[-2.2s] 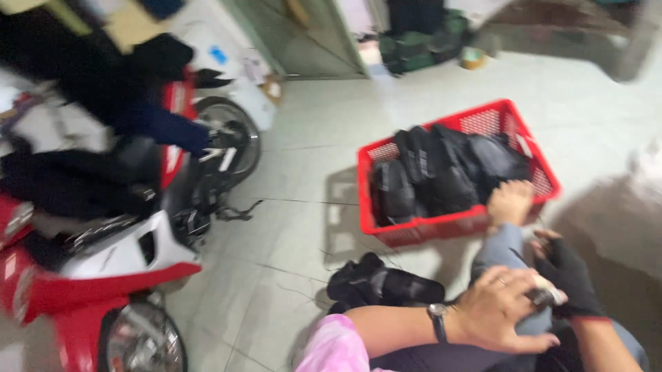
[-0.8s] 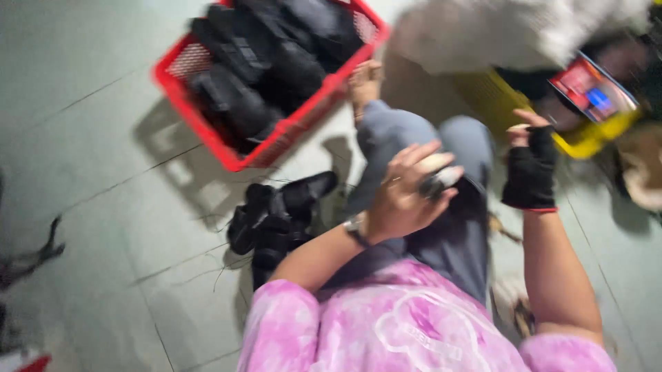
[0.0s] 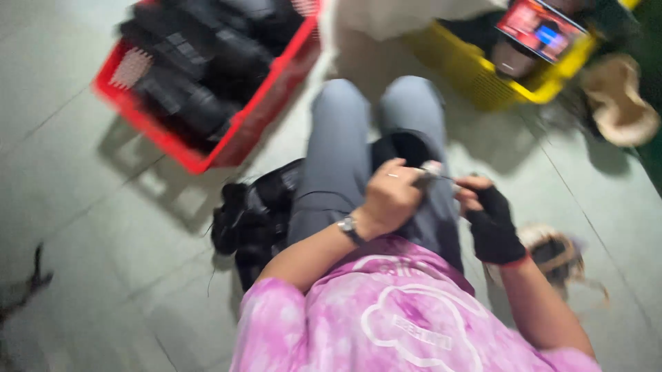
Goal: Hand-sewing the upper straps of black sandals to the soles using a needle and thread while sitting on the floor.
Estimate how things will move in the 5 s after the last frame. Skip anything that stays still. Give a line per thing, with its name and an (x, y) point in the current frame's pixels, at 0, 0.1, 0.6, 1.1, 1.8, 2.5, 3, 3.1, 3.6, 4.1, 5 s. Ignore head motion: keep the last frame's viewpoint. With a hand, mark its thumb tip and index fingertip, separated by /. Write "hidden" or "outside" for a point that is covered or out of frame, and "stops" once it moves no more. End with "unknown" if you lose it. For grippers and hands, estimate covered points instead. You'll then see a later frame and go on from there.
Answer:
black slide sandal: (401, 153) (401, 153) (401, 153) (401, 153) (426, 163) (421, 159) (416, 142) (413, 142) (421, 153) (425, 151) (427, 139)
sewing awl needle: (451, 181) (456, 184) (467, 179) (477, 201) (446, 178) (431, 169) (431, 167) (434, 171) (434, 168) (436, 169) hidden
black sewing thread: (323, 196) (316, 198) (313, 204) (340, 155) (344, 157) (337, 168) (344, 163) (345, 162) (339, 171) (344, 170) (349, 166)
left hand: (425, 182)/(420, 188) (424, 182)/(421, 184) (424, 178)/(426, 166) (245, 137)/(244, 127) (437, 190)/(437, 131) (435, 186)/(436, 135) (433, 185)/(426, 180) (429, 187)/(435, 178) (416, 169)/(410, 150) (419, 171)/(418, 155) (437, 184)/(425, 179)
right hand: (464, 194)/(457, 185) (468, 194)/(464, 183) (467, 196)/(463, 184) (501, 220)/(491, 196) (472, 183)/(447, 163) (447, 176)/(432, 156) (453, 179)/(444, 160) (454, 180)/(441, 156) (454, 176)/(444, 159) (461, 180)/(445, 160) (454, 190)/(447, 186)

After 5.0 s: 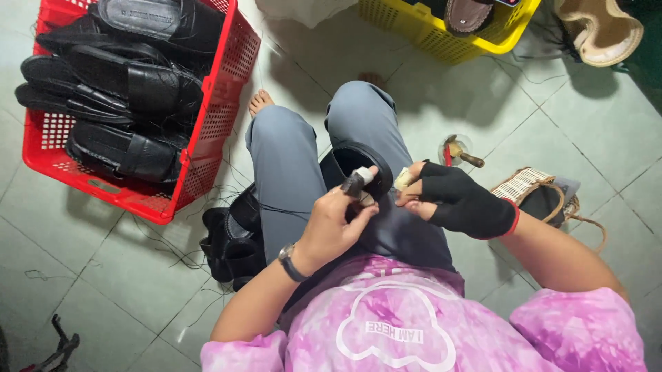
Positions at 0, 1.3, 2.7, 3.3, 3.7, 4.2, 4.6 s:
sewing awl needle: hidden (391, 187) (365, 174) (369, 174) (372, 168) (375, 173) (413, 176)
black sewing thread: (284, 211) hidden (273, 166) (276, 163) (271, 136) (287, 166) (291, 182)
left hand: (381, 208)/(368, 204) (351, 207)/(343, 216) (359, 186)/(343, 166) (349, 179)/(336, 173) (305, 176)/(285, 170) (356, 185)/(360, 174) (378, 185)/(364, 180)
right hand: (402, 205)/(394, 202) (399, 187)/(382, 167) (411, 174)/(369, 159) (401, 182)/(370, 155) (397, 172)/(391, 160) (403, 182)/(381, 158) (455, 182)/(413, 153)

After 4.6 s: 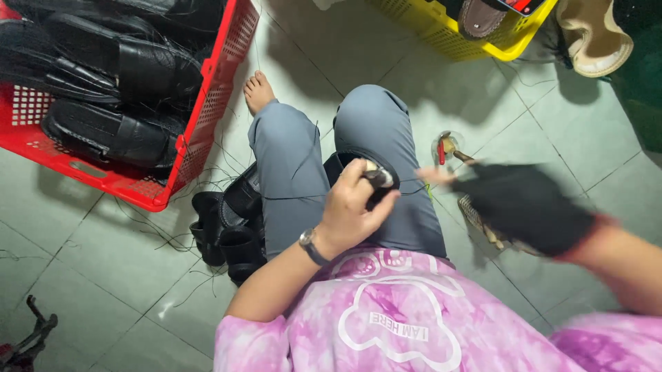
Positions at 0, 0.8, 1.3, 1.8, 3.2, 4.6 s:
sewing awl needle: (432, 187) hidden hidden hidden (381, 178) hidden
black sewing thread: (300, 181) (302, 170) (312, 158) hidden (282, 197) (292, 192)
left hand: (393, 190)/(378, 184) (390, 207)/(382, 198) (267, 145)/(254, 149) (364, 197)/(371, 210) (377, 194)/(360, 171) (399, 190)/(389, 166)
right hand: (476, 197)/(436, 164) (404, 196)/(396, 193) (454, 202)/(452, 169) (408, 182)/(396, 169) (437, 180)/(385, 164) (474, 204)/(431, 169)

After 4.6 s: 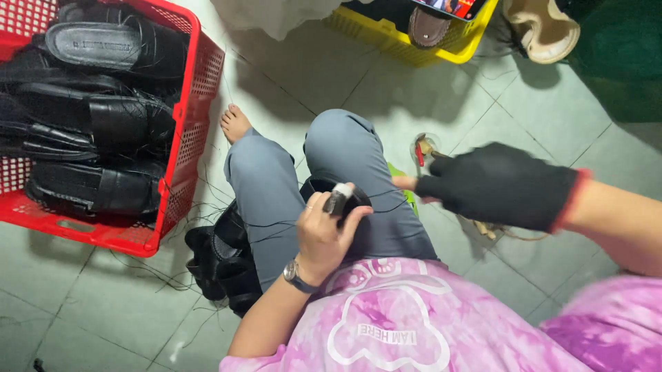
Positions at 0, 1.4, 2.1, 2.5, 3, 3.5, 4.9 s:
black slide sandal: (333, 196) (336, 200) (336, 200) (334, 209) (349, 217) (354, 233) (333, 208)
sewing awl needle: hidden hidden (376, 211) (361, 215) (337, 188) hidden (378, 234)
black sewing thread: (271, 223) (382, 211) (337, 200) (309, 193) (362, 195) (417, 197) (279, 222)
left hand: (367, 207)/(351, 186) (311, 209)/(297, 214) (329, 234)/(335, 238) (265, 154)/(272, 175) (303, 230)/(305, 207) (339, 256)/(347, 237) (204, 246)/(187, 241)
right hand: (440, 208)/(394, 182) (404, 189)/(405, 196) (383, 200)/(362, 188) (372, 197)/(341, 191) (350, 209)/(333, 181) (389, 238)/(375, 207) (401, 246)/(382, 223)

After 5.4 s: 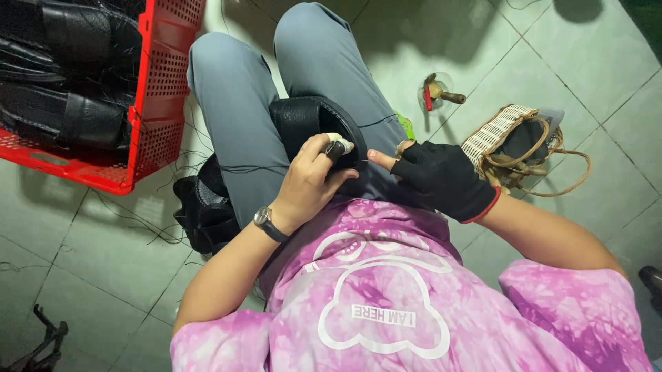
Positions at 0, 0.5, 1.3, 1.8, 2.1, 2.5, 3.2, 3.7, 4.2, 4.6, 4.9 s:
black slide sandal: (316, 126) (306, 126) (308, 135) (309, 137) (309, 137) (310, 145) (318, 139) (312, 137) (312, 137) (300, 132) (302, 129)
sewing awl needle: (363, 161) (363, 167) (364, 165) (379, 177) (378, 173) (377, 168) (375, 161) (367, 163) (358, 165) stops
black sewing thread: (251, 168) (253, 174) (247, 181) (251, 190) (248, 185) (248, 190) (234, 158) (307, 145) (288, 170) (249, 180) (247, 180)
left hand: (362, 169)/(346, 150) (363, 173)/(346, 154) (347, 179)/(350, 167) (369, 173)/(345, 175) (341, 198)/(340, 167) (336, 194)/(331, 178) (323, 175)/(308, 177) (293, 106)/(313, 118) (157, 149)/(133, 146) (351, 177)/(340, 155) (358, 170)/(340, 159)
right hand: (394, 176)/(368, 149) (390, 186)/(363, 149) (375, 184)/(373, 158) (418, 195)/(390, 173) (358, 185)/(346, 183) (351, 202)/(364, 198) (378, 181)/(365, 141) (373, 179)/(351, 147) (393, 167)/(365, 151) (396, 165)/(359, 152) (393, 172)/(361, 152)

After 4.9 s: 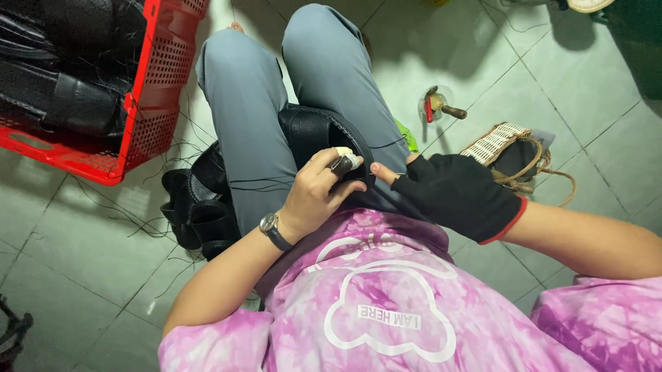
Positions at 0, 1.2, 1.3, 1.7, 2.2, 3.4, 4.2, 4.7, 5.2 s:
black slide sandal: (325, 138) (333, 144) (333, 147) (335, 153) (336, 150) (329, 145) (316, 142) (324, 139) (333, 145)
sewing awl needle: (370, 176) hidden hidden hidden hidden (364, 177) (370, 190) (369, 187) (401, 202)
black sewing thread: (261, 184) (268, 195) (269, 198) (396, 184) (256, 179) (259, 162) (248, 175) (258, 156) (275, 158)
left hand: (371, 181)/(354, 170) (376, 190)/(350, 187) (371, 202)/(353, 189) (326, 179)/(311, 183) (339, 186)/(322, 192) (351, 185)/(342, 155) (367, 197)/(345, 188) (358, 195)/(357, 186) (378, 196)/(364, 193)
right hand: (404, 187)/(375, 164) (395, 199)/(383, 189) (385, 205)/(375, 199) (454, 164)/(447, 153) (393, 190)/(378, 159) (410, 180)/(378, 163) (385, 205)/(375, 182) (382, 200)/(373, 179) (444, 226)/(421, 190)

